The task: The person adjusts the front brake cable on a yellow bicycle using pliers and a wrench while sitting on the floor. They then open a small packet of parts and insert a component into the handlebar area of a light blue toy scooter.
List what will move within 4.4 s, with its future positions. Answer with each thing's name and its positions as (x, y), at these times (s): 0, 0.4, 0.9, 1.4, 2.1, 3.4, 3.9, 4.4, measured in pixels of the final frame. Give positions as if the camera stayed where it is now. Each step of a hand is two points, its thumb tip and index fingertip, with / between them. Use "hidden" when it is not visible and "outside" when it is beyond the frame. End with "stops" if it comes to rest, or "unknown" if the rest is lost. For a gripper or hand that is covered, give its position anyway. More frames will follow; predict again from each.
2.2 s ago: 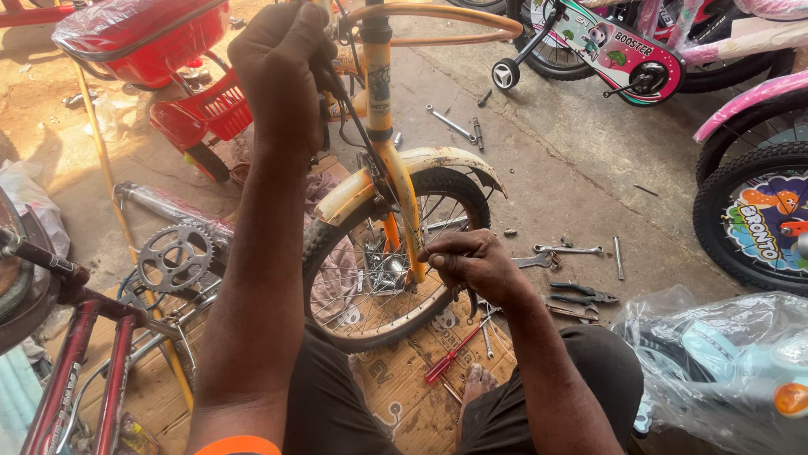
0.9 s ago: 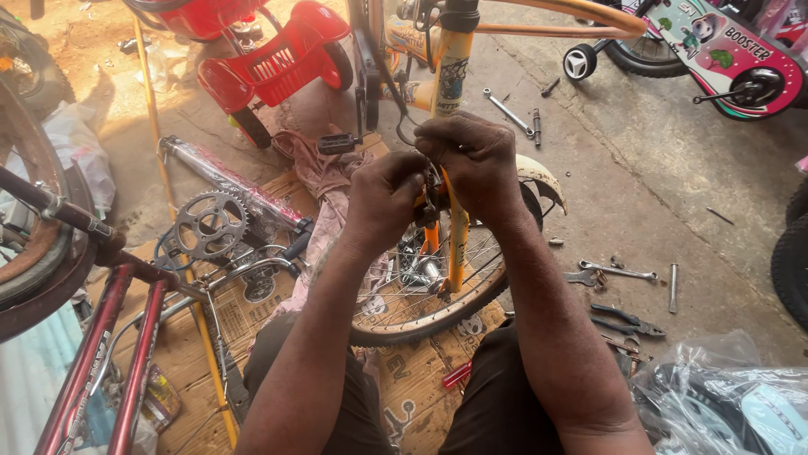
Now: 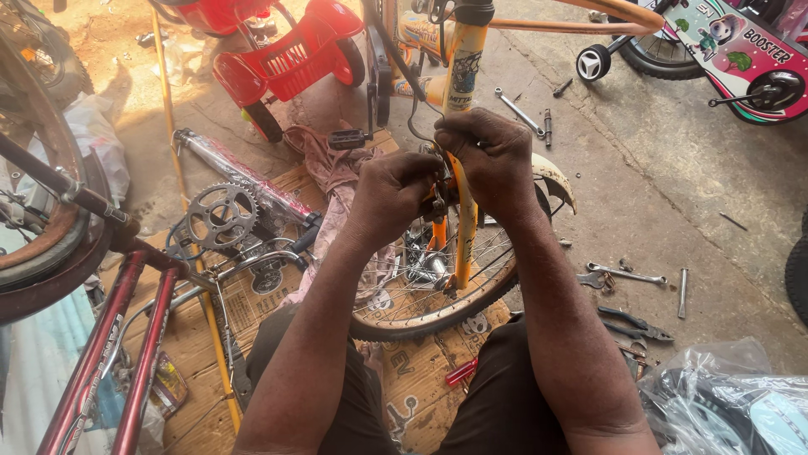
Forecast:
yellow bicycle: (463, 196) (463, 190) (464, 195) (467, 208) (462, 174) (461, 166) stops
black brake cable: (404, 70) (406, 60) (389, 71) (384, 72) (539, 76) (424, 121) (414, 122) (410, 132)
dark metal pliers: hidden hidden hidden (491, 228) hidden (456, 283) (435, 279) (447, 287)
left hand: (428, 177)/(441, 163) (427, 178)/(436, 165) (428, 180)/(434, 170) (429, 181)/(437, 173) (438, 186)/(431, 179) (450, 183)/(433, 160) (444, 184)/(444, 170) (446, 183)/(445, 169)
right hand: (439, 134)/(439, 125) (440, 135)/(438, 128) (437, 144)/(436, 139) (438, 151)/(437, 146) (488, 147)/(491, 145) (454, 207)/(444, 209) (445, 203)/(436, 200) (448, 212)/(439, 204)

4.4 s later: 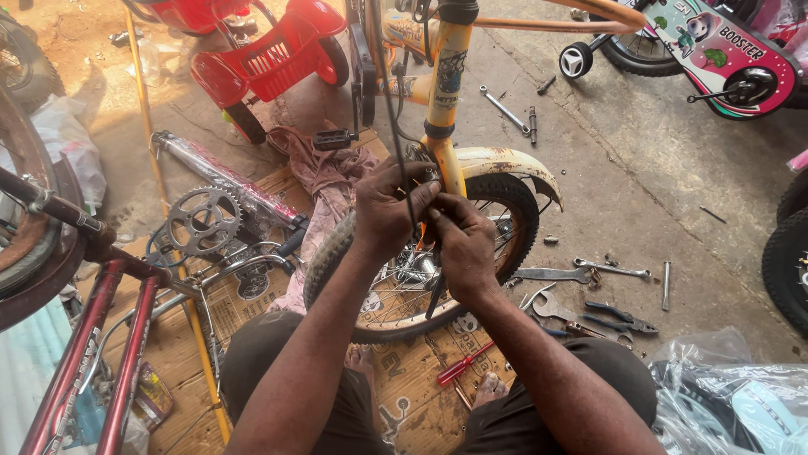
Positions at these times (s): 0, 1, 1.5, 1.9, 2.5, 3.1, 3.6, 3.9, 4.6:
black brake cable: (395, 133) (407, 119) (393, 127) (409, 99) (413, 106) (406, 112) (481, 70) (471, 55) (482, 52)
dark metal pliers: (437, 288) (419, 279) (441, 275) (431, 267) (451, 268) (474, 268) (484, 219) hidden hidden
left hand: (433, 183)/(431, 170) (433, 179)/(433, 165) (432, 169)/(434, 162) (428, 171)/(431, 162) (431, 175)/(433, 166) (436, 204)/(451, 198) (423, 177)/(434, 161) (417, 173)/(424, 160) (417, 181)/(428, 169)
right hand: (436, 212)/(426, 205) (432, 199)/(423, 196) (434, 185)/(423, 181) (433, 190)/(424, 187) (440, 195)/(428, 197) (465, 202)/(444, 208) (484, 134)/(484, 130) (451, 129)/(448, 124) (465, 123)/(463, 119)

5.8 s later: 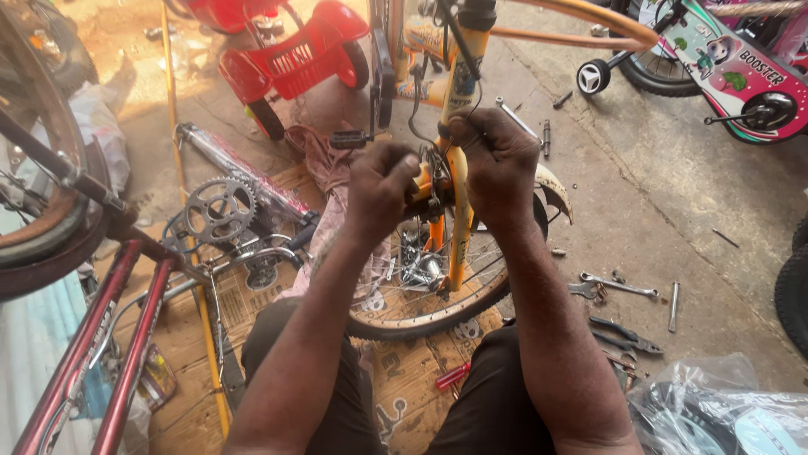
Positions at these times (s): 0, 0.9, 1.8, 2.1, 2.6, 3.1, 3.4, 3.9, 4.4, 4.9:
yellow bicycle: (460, 179) (458, 187) (463, 199) (463, 179) (463, 189) (460, 218) (460, 218) (457, 165) stops
black brake cable: (465, 53) (435, 54) (425, 88) (499, 60) (446, 73) (371, 89) (370, 82) (402, 88) (409, 87) (422, 90)
dark metal pliers: hidden hidden hidden hidden (499, 233) (490, 241) (484, 245) (476, 275) (469, 300) hidden
left hand: (410, 163)/(414, 164) (427, 182)/(443, 167) (445, 184)/(443, 177) (444, 186)/(441, 180) (443, 182)/(441, 181) (425, 164)/(413, 133) (431, 121)/(429, 113) (422, 147)/(423, 123) (437, 127)/(431, 135) (447, 135)/(428, 141)
right hand: (455, 122)/(451, 120) (439, 122)/(438, 119) (442, 142)/(443, 139) (460, 130)/(461, 120) (447, 146)/(447, 140) (430, 148)/(423, 140) (437, 164)/(440, 149) (439, 198)/(444, 205) (430, 234)/(432, 233) (440, 222)/(438, 221)

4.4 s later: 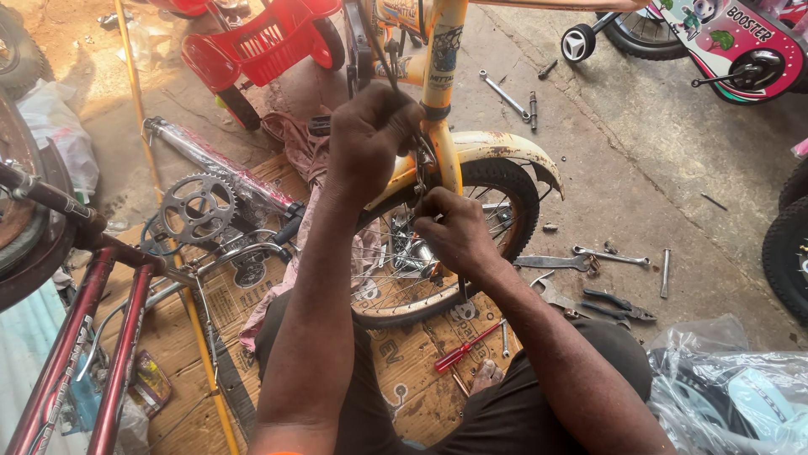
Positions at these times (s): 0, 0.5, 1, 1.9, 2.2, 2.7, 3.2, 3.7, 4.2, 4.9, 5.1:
black brake cable: (385, 66) (400, 68) (398, 73) (400, 90) (407, 96) (404, 94) (408, 95) (400, 99) stops
dark metal pliers: (463, 286) hidden hidden hidden hidden (470, 261) (477, 254) (484, 246) hidden hidden hidden
left hand: (418, 108)/(412, 117) (430, 116)/(410, 123) (413, 115)/(427, 112) (424, 225)/(410, 207) (437, 222)/(436, 209) (430, 209)/(438, 215) (426, 208)/(418, 209) (415, 191)/(411, 182) stops
right hand: (419, 221)/(421, 220) (429, 207)/(426, 206) (421, 207)/(417, 207) (435, 209)/(446, 151) (446, 198)/(440, 147) (442, 192)/(434, 153) (464, 203)/(459, 196) (458, 197)/(454, 189) (446, 184)/(449, 179) stops

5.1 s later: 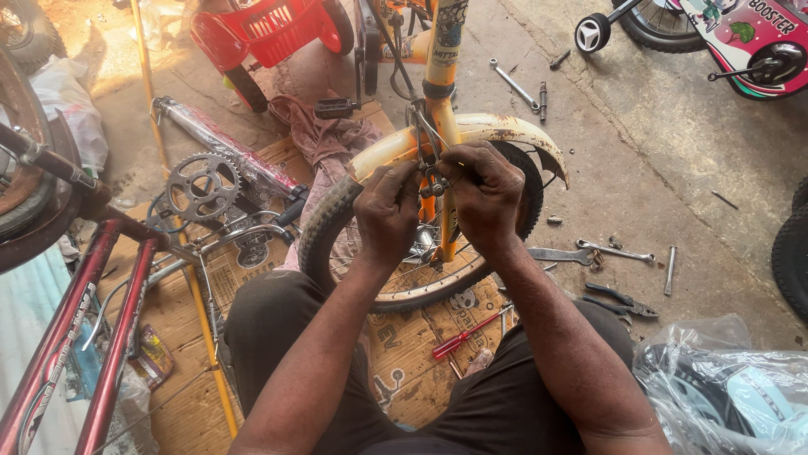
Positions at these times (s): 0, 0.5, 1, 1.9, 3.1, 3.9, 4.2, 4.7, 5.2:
yellow bicycle: (446, 129) (449, 138) (449, 138) (449, 138) (449, 138) (449, 138) (449, 138) (449, 138) (450, 149)
black brake cable: (404, 76) (402, 71) (411, 68) (415, 63) (419, 81) (417, 89) (416, 81) (412, 76) (408, 76)
dark metal pliers: hidden hidden hidden hidden (469, 289) (433, 244) (431, 240) stops
left hand: (416, 173)/(415, 162) (419, 180)/(415, 174) (419, 179)/(431, 164) (433, 167)/(437, 152) (415, 193)/(422, 203) (423, 207)/(417, 211) (421, 209)/(417, 211) (394, 189)/(358, 149) (415, 196)/(406, 113)
right hand: (442, 164)/(444, 158) (431, 166)/(432, 163) (429, 167)/(430, 163) (437, 156)/(438, 155) (450, 320)/(450, 294) (425, 252)/(418, 243) (425, 246)/(417, 241) (416, 245)/(410, 245) (418, 256)/(414, 255)

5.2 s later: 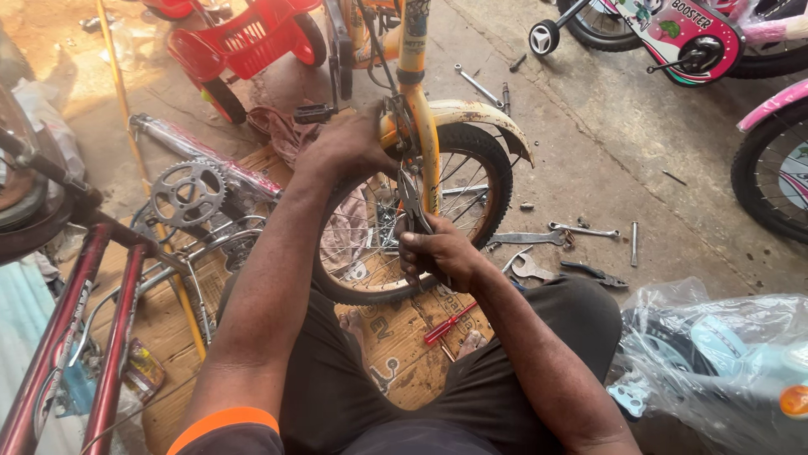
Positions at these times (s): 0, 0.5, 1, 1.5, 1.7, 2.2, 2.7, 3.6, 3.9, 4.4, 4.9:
yellow bicycle: (425, 133) (420, 127) (422, 132) (420, 126) (420, 125) (418, 127) (408, 109) (409, 109) (413, 111) (412, 109) (421, 130)
black brake cable: (384, 66) (384, 61) (381, 66) (376, 51) stops
dark metal pliers: (413, 215) (421, 230) (427, 239) (422, 232) (430, 245) (482, 241) (398, 170) (391, 157) (392, 161) (381, 157) (445, 300)
left hand: (397, 180)/(383, 105) (412, 181)/(382, 96) (401, 172)/(393, 140) (400, 172)/(386, 132) (402, 170)/(386, 144) (404, 171)/(391, 147) (414, 154)/(395, 144) (408, 161)/(390, 148) (407, 154)/(393, 149) (405, 155)/(391, 141) (408, 171)/(394, 152)
right hand: (404, 233)/(401, 234) (412, 248)/(412, 252) (415, 259)/(418, 265) (415, 252)/(414, 255) (420, 266)/(420, 270) (447, 244)/(450, 241) (409, 156)/(403, 136) (402, 147)/(410, 141) (411, 151)/(414, 142) (396, 149)/(405, 145) (431, 295)/(433, 281)

